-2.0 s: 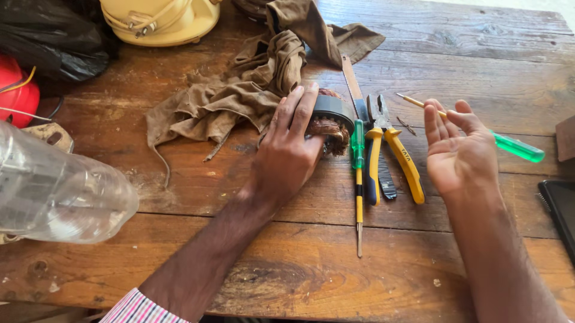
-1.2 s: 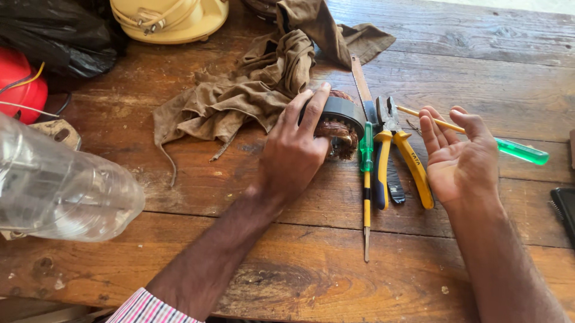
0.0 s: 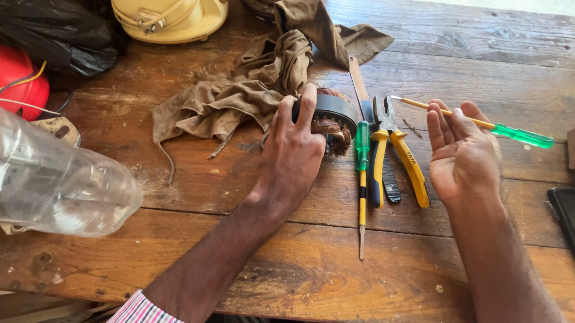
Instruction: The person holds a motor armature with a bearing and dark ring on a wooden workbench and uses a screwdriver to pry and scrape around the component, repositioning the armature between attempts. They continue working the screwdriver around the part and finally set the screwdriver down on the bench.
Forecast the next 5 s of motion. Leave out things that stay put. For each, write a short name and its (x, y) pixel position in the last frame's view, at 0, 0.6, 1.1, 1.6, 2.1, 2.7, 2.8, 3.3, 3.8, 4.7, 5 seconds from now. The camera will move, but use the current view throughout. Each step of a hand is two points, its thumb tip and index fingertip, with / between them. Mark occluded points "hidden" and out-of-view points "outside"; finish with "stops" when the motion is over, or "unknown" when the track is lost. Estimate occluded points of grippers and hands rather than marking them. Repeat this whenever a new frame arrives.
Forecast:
motor armature with dark ring and copper windings: (332, 118) (326, 116) (326, 116) (333, 116) (332, 112) (330, 119) (331, 118) (335, 105) (319, 106) (325, 108) (324, 111)
green-handled screwdriver with plain yellow shaft: (476, 123) (465, 116) (451, 121) (450, 108) (428, 122) (423, 113) stops
green-handled screwdriver with black band on yellow shaft: (362, 188) (362, 188) (362, 188) (362, 188) (362, 188) (362, 188) (362, 188) (357, 212) (352, 221) stops
yellow-handled pliers: (394, 150) (394, 150) (394, 150) (394, 150) (394, 150) (394, 150) (394, 150) (402, 128) (405, 142) (405, 142) (393, 133)
left hand: (306, 141)/(302, 146) (302, 141)/(296, 141) (299, 138)/(296, 140) (306, 130)/(301, 133) (312, 131)/(305, 137) (308, 140)/(295, 149) (322, 149)/(307, 150) (343, 132)/(332, 113) (325, 128)/(313, 101) (335, 139)/(310, 69) (335, 157)/(302, 65)
right hand: (463, 113)/(468, 105) (469, 105)/(459, 106) (451, 111)/(445, 113) (441, 110)/(431, 110) (419, 131)/(428, 121) (378, 142)/(411, 151) (372, 150)/(408, 159) (397, 145)/(410, 144) (321, 163)/(337, 129) (336, 191)/(325, 169) (380, 135)/(395, 132)

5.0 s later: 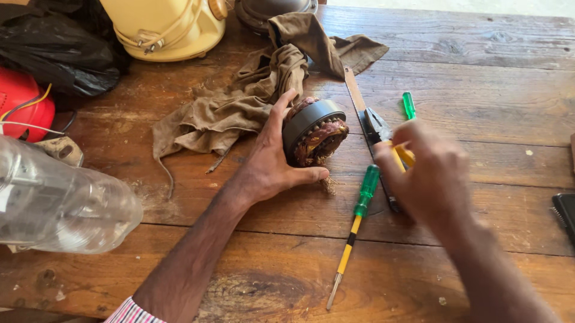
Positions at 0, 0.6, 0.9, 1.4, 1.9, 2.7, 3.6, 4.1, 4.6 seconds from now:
motor armature with dark ring and copper windings: (315, 133) (304, 133) (304, 134) (306, 134) (309, 134) (317, 142) (301, 137) stops
yellow-handled pliers: (388, 151) (413, 140) (393, 167) (355, 173) (356, 177) (354, 167) (383, 180) (418, 170) (420, 139)
left hand: (328, 179)/(292, 89) (316, 177)/(286, 99) (319, 178)/(291, 110) (321, 177)/(289, 112) (323, 175)/(295, 113) (336, 180)/(304, 117) (316, 180)/(289, 117) (316, 178)/(287, 113) (302, 146)/(284, 159)
right hand: (373, 155)/(389, 151) (410, 171)/(425, 163) (402, 203)/(414, 194) (353, 202)/(359, 175) (353, 205)/(372, 181) (358, 199)/(375, 184) (383, 208)/(389, 210) (414, 201)/(415, 196) (414, 163)/(424, 155)

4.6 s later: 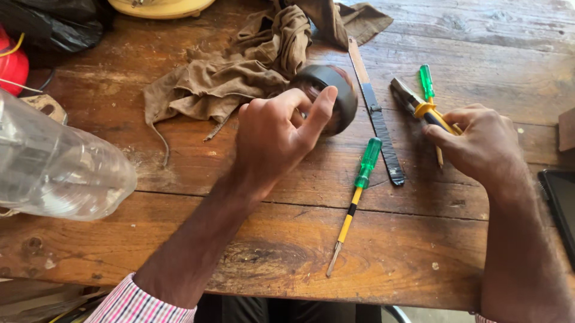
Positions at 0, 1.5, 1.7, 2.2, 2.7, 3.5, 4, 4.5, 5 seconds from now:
motor armature with dark ring and copper windings: (331, 97) (335, 103) (337, 103) (318, 93) (315, 84) (307, 81) (307, 84) (318, 81) (312, 77)
green-handled screwdriver with plain yellow shaft: (430, 100) (449, 102) (445, 96) (488, 68) (372, 101) (317, 103) (340, 84) (391, 93) (346, 89)
yellow-handled pliers: (426, 111) (434, 121) stops
left hand: (332, 101)/(307, 118) (326, 141)/(328, 66) (334, 145)/(335, 69) (320, 135)/(310, 59) (321, 122)/(306, 52) (315, 125)/(297, 50) (314, 122)/(293, 55) (326, 121)/(307, 48) (321, 118)/(300, 45)
right hand: (429, 129)/(437, 123) (444, 102)/(454, 103) (441, 100)/(447, 100) (520, 71)/(515, 70) (370, 122)/(376, 114) (328, 117)/(338, 106) (363, 90)/(359, 90) (386, 98)/(384, 94) (353, 101)/(363, 92)

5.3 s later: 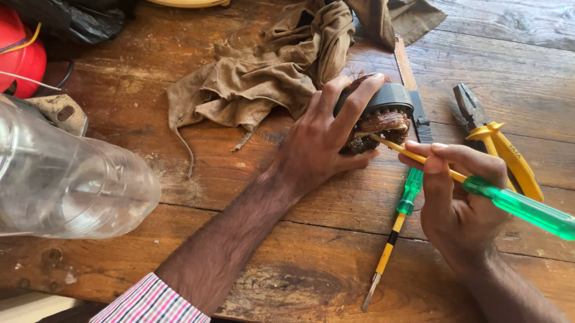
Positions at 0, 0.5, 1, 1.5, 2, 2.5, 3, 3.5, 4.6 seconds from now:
motor armature with dark ring and copper windings: (381, 111) (391, 113) (395, 123) (391, 122) (395, 118) (388, 116) (387, 122) (387, 118) (391, 118)
green-handled screwdriver with plain yellow shaft: (464, 179) (483, 185) (466, 214) (454, 218) (450, 212) (425, 224) (416, 226) (442, 220) (439, 218)
left hand: (381, 157)/(374, 80) (385, 151)/(393, 144) (387, 168)/(368, 140) (387, 167)/(376, 137) (392, 164)/(389, 130) (394, 166)/(384, 126) (394, 165)/(390, 122) (383, 160)/(379, 123) (393, 163)/(381, 126)
right hand: (433, 159)/(447, 148) (449, 162)/(460, 152) (436, 187)/(443, 177) (424, 190)/(432, 180) (416, 190)/(417, 177) (404, 213)/(396, 192) (395, 204)/(391, 188) (406, 188)/(415, 178) (409, 193)/(414, 178)

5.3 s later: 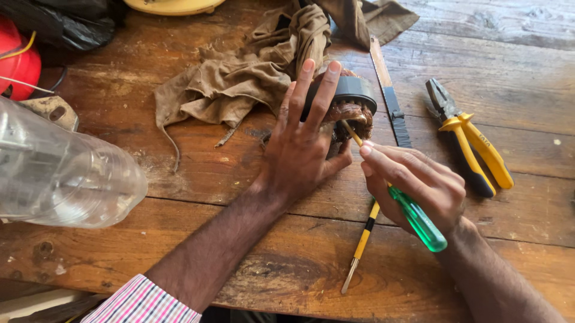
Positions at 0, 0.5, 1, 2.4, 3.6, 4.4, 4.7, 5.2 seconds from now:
green-handled screwdriver with plain yellow shaft: (391, 187) (386, 175) (401, 174) (394, 184) (383, 183) (427, 190) (416, 183) (410, 190)
left hand: (352, 149)/(327, 123) (354, 144)/(340, 107) (358, 146)/(349, 106) (362, 145)/(339, 95) (360, 156)/(340, 110) (351, 145)/(350, 107) (345, 145)/(341, 105) (355, 135)/(359, 120)
right hand: (368, 163)/(366, 149) (362, 157)/(364, 138) (383, 152)/(378, 147) (379, 163)/(379, 154) (365, 169)/(367, 152) (416, 160)/(412, 160) (395, 156)/(395, 158) (386, 164)/(388, 166)

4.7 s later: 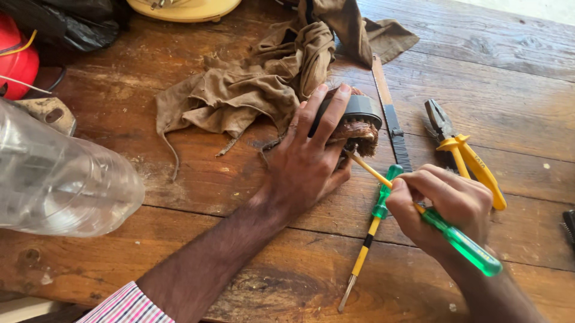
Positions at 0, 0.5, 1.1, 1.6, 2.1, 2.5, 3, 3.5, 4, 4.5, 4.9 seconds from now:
motor armature with dark ring and copper windings: (355, 119) (363, 129) (368, 134) (370, 141) (372, 139) (372, 140) (373, 134) (380, 141) (369, 127) stops
green-handled screwdriver with plain yellow shaft: (420, 210) (414, 217) (417, 226) (437, 215) (421, 224) (441, 212) (460, 189) (464, 198) (440, 199) (446, 207) (443, 218)
left hand: (348, 166)/(347, 127) (358, 156)/(363, 142) (356, 164)/(367, 151) (360, 170)/(369, 155) (359, 170)/(376, 156) (359, 167)/(378, 160) (357, 160)/(375, 148) (365, 170)/(382, 153) (362, 172)/(364, 142) (353, 169)/(359, 143) (347, 169)/(342, 156)
right hand: (399, 182)/(399, 183) (391, 189)/(393, 191) (387, 209)/(395, 205) (401, 201)/(402, 200) (395, 213)/(403, 209) (404, 197)/(404, 202) (426, 169)/(410, 183) (435, 178)/(416, 189) (407, 170)/(407, 173) (413, 172)/(416, 178) (415, 177)/(417, 187)

